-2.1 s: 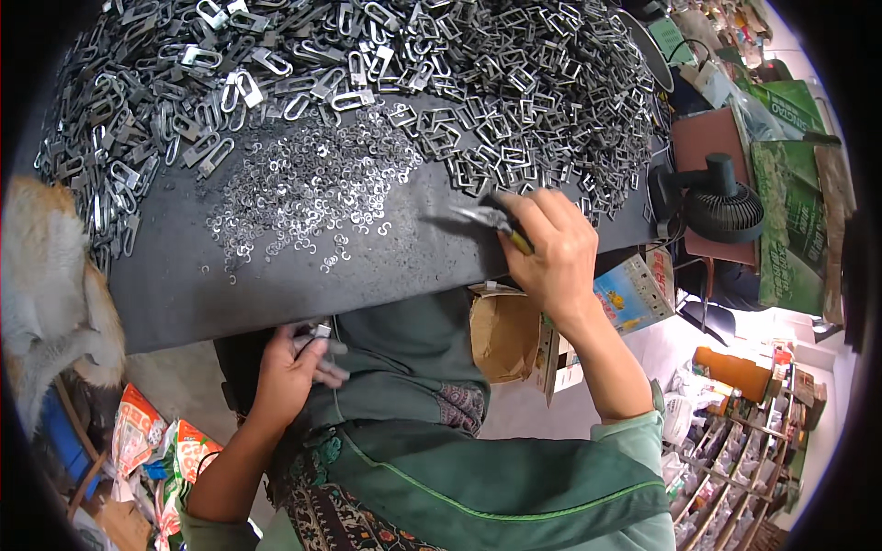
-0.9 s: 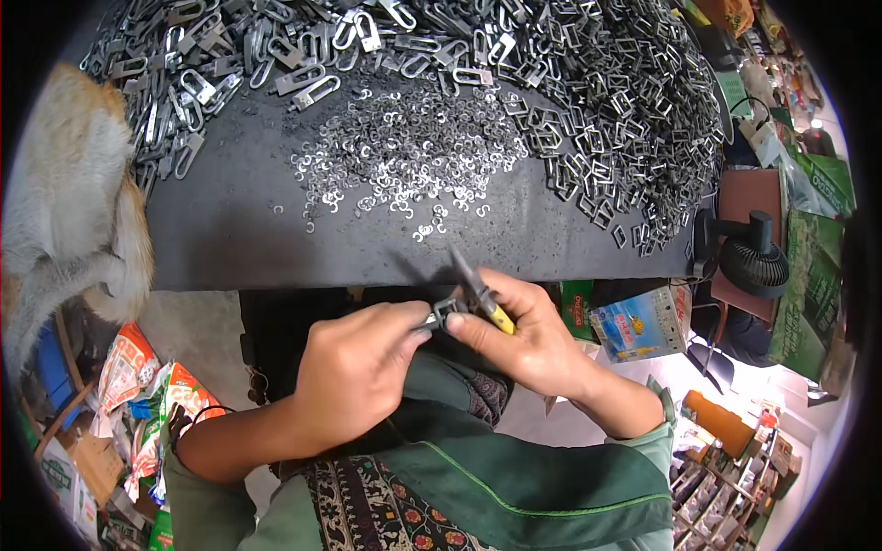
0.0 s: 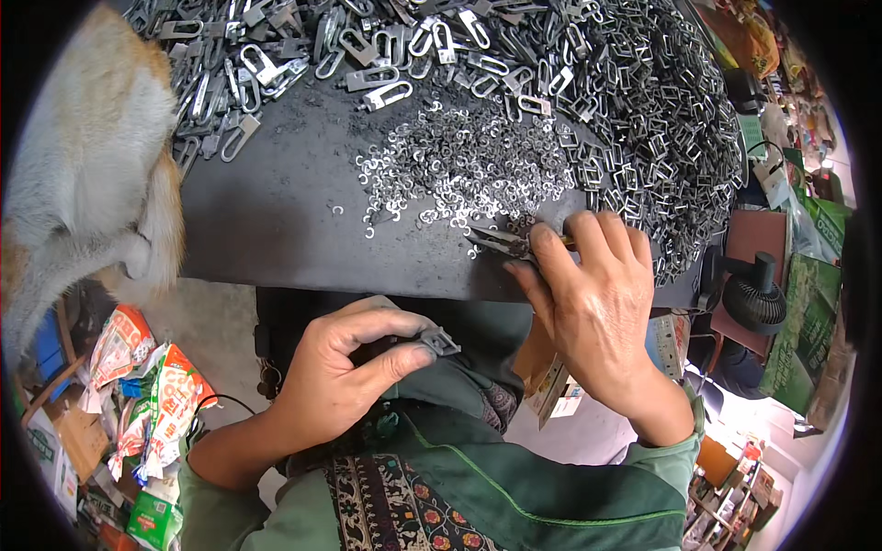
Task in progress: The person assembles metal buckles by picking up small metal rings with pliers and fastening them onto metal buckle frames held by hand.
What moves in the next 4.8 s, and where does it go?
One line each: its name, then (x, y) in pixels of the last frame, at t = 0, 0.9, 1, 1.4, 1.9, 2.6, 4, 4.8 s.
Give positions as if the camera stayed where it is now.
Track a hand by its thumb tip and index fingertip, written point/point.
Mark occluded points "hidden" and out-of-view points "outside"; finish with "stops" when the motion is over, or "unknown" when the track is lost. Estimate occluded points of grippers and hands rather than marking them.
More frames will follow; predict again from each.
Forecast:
yellow-handled needle-nose pliers: (524, 248) (510, 354) (506, 360) (580, 299) (639, 263) (543, 340) (546, 283) (539, 330)
rectangular metal buckle frame: (441, 342) (452, 364) (445, 366) hidden hidden hidden hidden hidden
slotted metal buckle plate: (411, 343) (426, 362) (418, 370) hidden hidden hidden hidden hidden
rectangular metal buckle frame: hidden hidden hidden hidden hidden (500, 333) (469, 329) (482, 346)
slotted metal buckle plate: hidden hidden hidden hidden (282, 216) (465, 340) (432, 324) (450, 339)
left hand: (426, 354)/(430, 335) (432, 366)/(437, 347) (409, 267)/(408, 222) (352, 90)/(379, 49) (277, 225)/(290, 187) (477, 362)/(479, 356) (455, 342)/(457, 325) (469, 353)/(474, 335)
right hand: (528, 272)/(548, 241) (506, 368)/(528, 330) (501, 375)/(520, 342) (581, 312)/(601, 293) (639, 266)/(649, 255) (503, 343)/(514, 330) (554, 295)/(571, 254) (546, 342)/(564, 302)

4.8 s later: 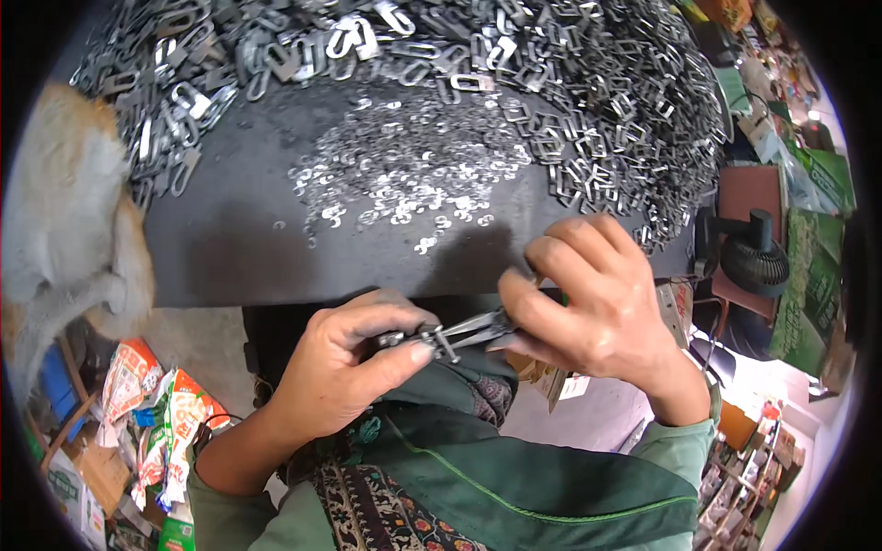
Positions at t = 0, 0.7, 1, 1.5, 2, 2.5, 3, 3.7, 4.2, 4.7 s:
yellow-handled needle-nose pliers: (502, 322) (518, 340) (600, 212) (549, 305) (497, 316) (499, 219) (508, 243) (517, 314) (517, 326) (508, 346)
rectangular metal buckle frame: hidden hidden hidden (497, 319) (460, 319) (437, 354) (437, 359) (455, 343) (456, 343) (456, 357)
slotted metal buckle plate: hidden hidden (356, 305) (458, 336) (436, 339) (410, 367) (412, 354) (428, 341) (428, 343) (428, 358)
small C-shaped metal ring: hidden hidden hidden hidden hidden hidden (449, 250) (452, 339) hidden hidden
left hand: (428, 354)/(434, 334) (423, 362)/(432, 353) (356, 307)/(364, 292) (458, 343)/(463, 337) (441, 353)/(449, 320) (416, 372)/(432, 351) (414, 364)/(427, 354) (439, 352)/(449, 335) (444, 353)/(453, 337) (441, 367)/(454, 349)
right hand: (513, 334)/(524, 290) (532, 340)/(549, 310) (594, 219)/(614, 213) (506, 325)/(513, 317) (471, 329)/(483, 310) (526, 226)/(522, 189) (539, 251)/(536, 210) (525, 334)/(533, 283) (528, 344)/(535, 302) (513, 364)/(530, 323)

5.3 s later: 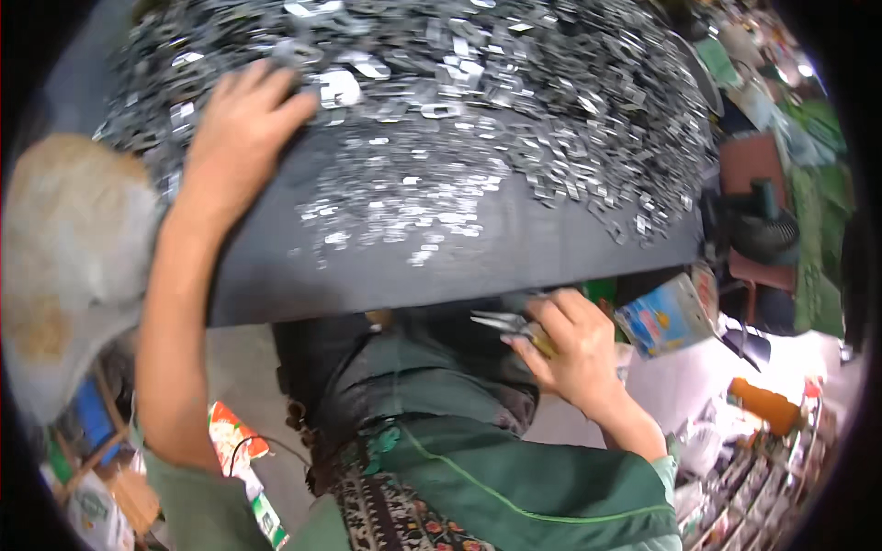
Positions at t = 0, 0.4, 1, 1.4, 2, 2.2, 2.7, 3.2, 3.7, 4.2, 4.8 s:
yellow-handled needle-nose pliers: (525, 328) (604, 222) (511, 304) (488, 327) (506, 233) (505, 224) (502, 223) (515, 294) (560, 280) (623, 242) (517, 306)
rectangular metal buckle frame: hidden hidden (466, 315) (447, 338) (430, 338) (438, 353) (441, 342) (459, 323) (423, 344) hidden hidden
slotted metal buckle plate: hidden (238, 118) (419, 341) (416, 353) (405, 353) (412, 354) (416, 347) (430, 325) (392, 351) hidden hidden
small C-shaped metal ring: hidden hidden hidden hidden hidden (451, 232) (452, 240) (453, 321) hidden hidden hidden
left hand: (282, 120)/(303, 95) (249, 127)/(250, 105) (419, 348)/(419, 335) (430, 357)/(421, 354) (405, 354)/(420, 334) (420, 358)/(433, 349) (425, 356)/(435, 341) (438, 332)/(447, 320) (381, 362)/(396, 328) (452, 347)/(465, 340) (462, 348)/(461, 330)
right hand: (515, 338)/(533, 315) (604, 229)/(616, 222) (469, 325)/(480, 317) (454, 344)/(468, 336) (517, 259)/(529, 227) (521, 240)/(523, 208) (521, 239)/(525, 203) (529, 315)/(533, 265) (574, 293)/(580, 270) (617, 246)/(628, 244) (478, 328)/(486, 327)

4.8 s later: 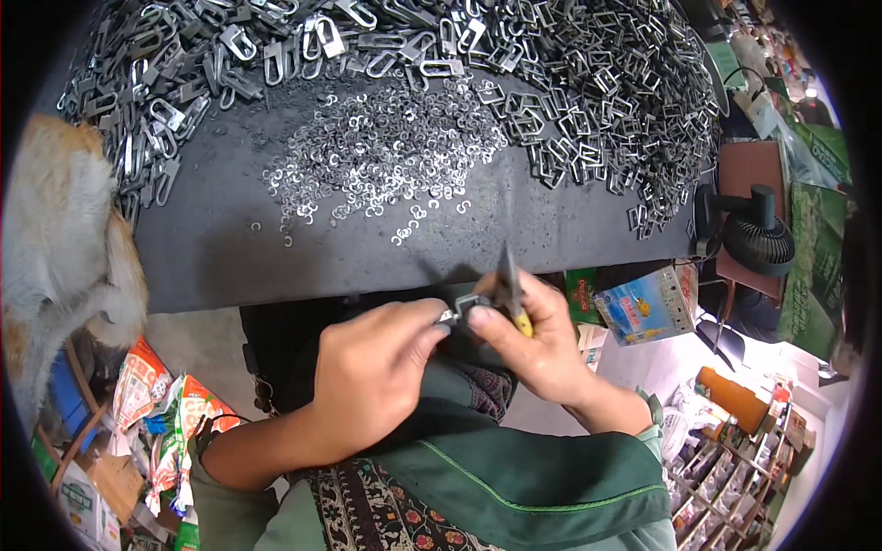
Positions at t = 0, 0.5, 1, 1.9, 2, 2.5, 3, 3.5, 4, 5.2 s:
yellow-handled needle-nose pliers: (513, 295) (528, 222) (523, 215) (496, 313) (492, 315) (459, 319) (629, 237) (631, 211) (523, 306) (517, 190)
rectangular metal buckle frame: (470, 307) (446, 331) (449, 351) (437, 337) (435, 338) (391, 314) hidden hidden hidden hidden
slotted metal buckle plate: (441, 320) (416, 342) (417, 356) (410, 335) (406, 332) hidden hidden hidden hidden hidden
rectangular metal buckle frame: hidden hidden hidden hidden hidden hidden hidden hidden (475, 311) (444, 356)
slotted metal buckle plate: hidden hidden hidden hidden hidden hidden hidden (277, 229) (430, 327) (413, 354)
small C-shaped metal ring: (463, 207) (463, 207) (470, 201) (423, 332) hidden hidden hidden hidden hidden hidden
left hand: (449, 337)/(447, 316) (422, 351)/(436, 333) (436, 361)/(447, 349) (419, 346)/(430, 327) (421, 345)/(429, 327) (255, 26)/outside outside (279, 233)/(293, 207) (433, 333)/(447, 327) (426, 366)/(436, 345)
right hand: (468, 317)/(477, 314) (517, 254)/(549, 227) (528, 238)/(549, 216) (496, 330)/(511, 276) (490, 332)/(506, 283) (457, 341)/(471, 310) (614, 233)/(633, 229) (630, 213)/(641, 200) (477, 322)/(499, 312) (530, 204)/(535, 169)

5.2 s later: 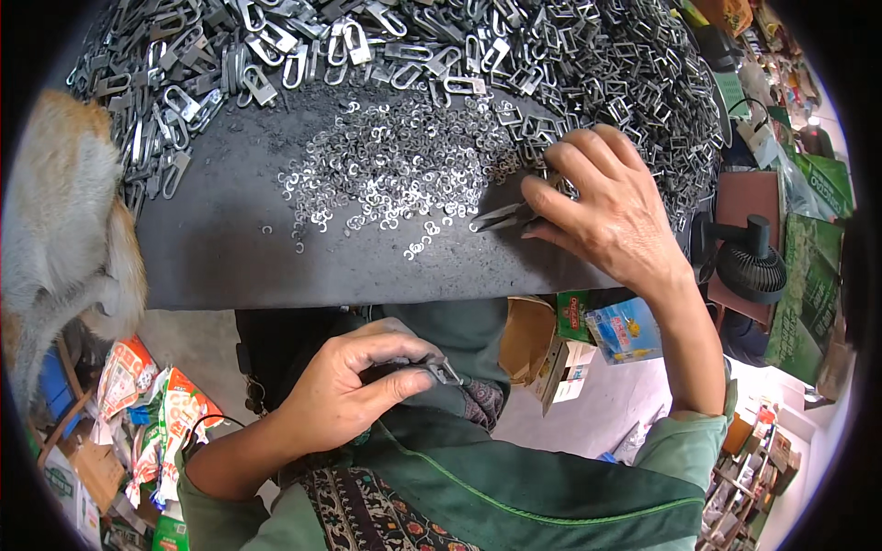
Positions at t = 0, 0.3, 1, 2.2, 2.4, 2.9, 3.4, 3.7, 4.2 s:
yellow-handled needle-nose pliers: (526, 212) (523, 213) (513, 310) (620, 209) (621, 211) (543, 309) (502, 317) (530, 241) (521, 229)
rectangular metal buckle frame: (446, 371) (454, 353) (455, 334) hidden hidden hidden hidden hidden hidden
slotted metal buckle plate: (416, 366) (424, 353) (420, 331) hidden hidden hidden hidden hidden hidden
rectangular metal buckle frame: hidden hidden hidden hidden hidden (493, 315) (467, 343) (439, 355) (430, 351)
slotted metal buckle plate: hidden hidden hidden hidden (440, 372) (446, 312) (429, 354) (408, 363) (398, 352)
small C-shaped metal ring: (474, 226) (470, 228) (446, 336) hidden hidden hidden hidden hidden hidden
left hand: (429, 379)/(439, 359) (439, 367)/(442, 346) (437, 349)/(445, 324) (373, 340)/(389, 322) (438, 380)/(452, 354) (447, 309)/(446, 300) (431, 355)/(429, 344) (409, 367)/(434, 349) (414, 366)/(421, 347)
right hand: (538, 227)/(547, 194) (538, 226)/(546, 192) (513, 330)/(525, 280) (617, 216)/(632, 228) (611, 217)/(625, 225) (494, 325)/(504, 313) (464, 353)/(472, 346) (523, 268)/(548, 244) (528, 252)/(550, 223)

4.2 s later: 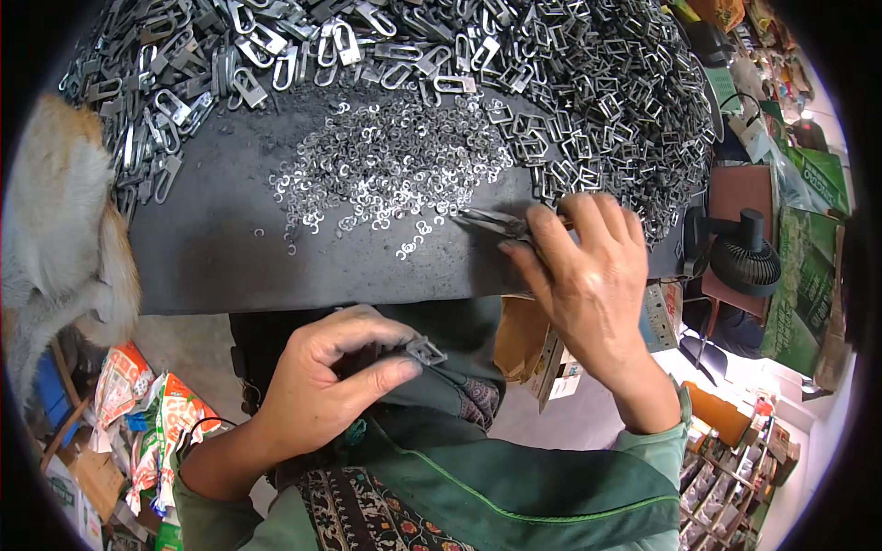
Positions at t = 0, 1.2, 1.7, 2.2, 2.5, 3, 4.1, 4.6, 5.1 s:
yellow-handled needle-nose pliers: (515, 227) (506, 327) (510, 229) (518, 232) (516, 230) (513, 300) (491, 332) (442, 342) (589, 205)
rectangular metal buckle frame: (426, 351) (446, 355) (428, 231) (417, 311) (427, 325) (429, 331) (431, 353) (372, 331) hidden
slotted metal buckle plate: (394, 353) (416, 352) (399, 244) (384, 316) (396, 330) (401, 329) (402, 350) hidden hidden
small C-shaped metal ring: hidden hidden hidden hidden (462, 217) (449, 308) (425, 347) hidden hidden
left hand: (411, 366)/(417, 348) (432, 362)/(439, 344) (415, 259)/(407, 222) (398, 325)/(388, 302) (411, 342)/(404, 323) (416, 340)/(419, 325) (414, 362)/(421, 343) (325, 55)/(369, 40) (262, 11)/(253, 4)
right hand: (523, 251)/(544, 222) (509, 347)/(524, 299) (514, 251)/(538, 231) (519, 254)/(543, 234) (520, 251)/(537, 224) (525, 318)/(544, 282) (502, 344)/(513, 301) (452, 358)/(464, 331) (578, 208)/(589, 190)

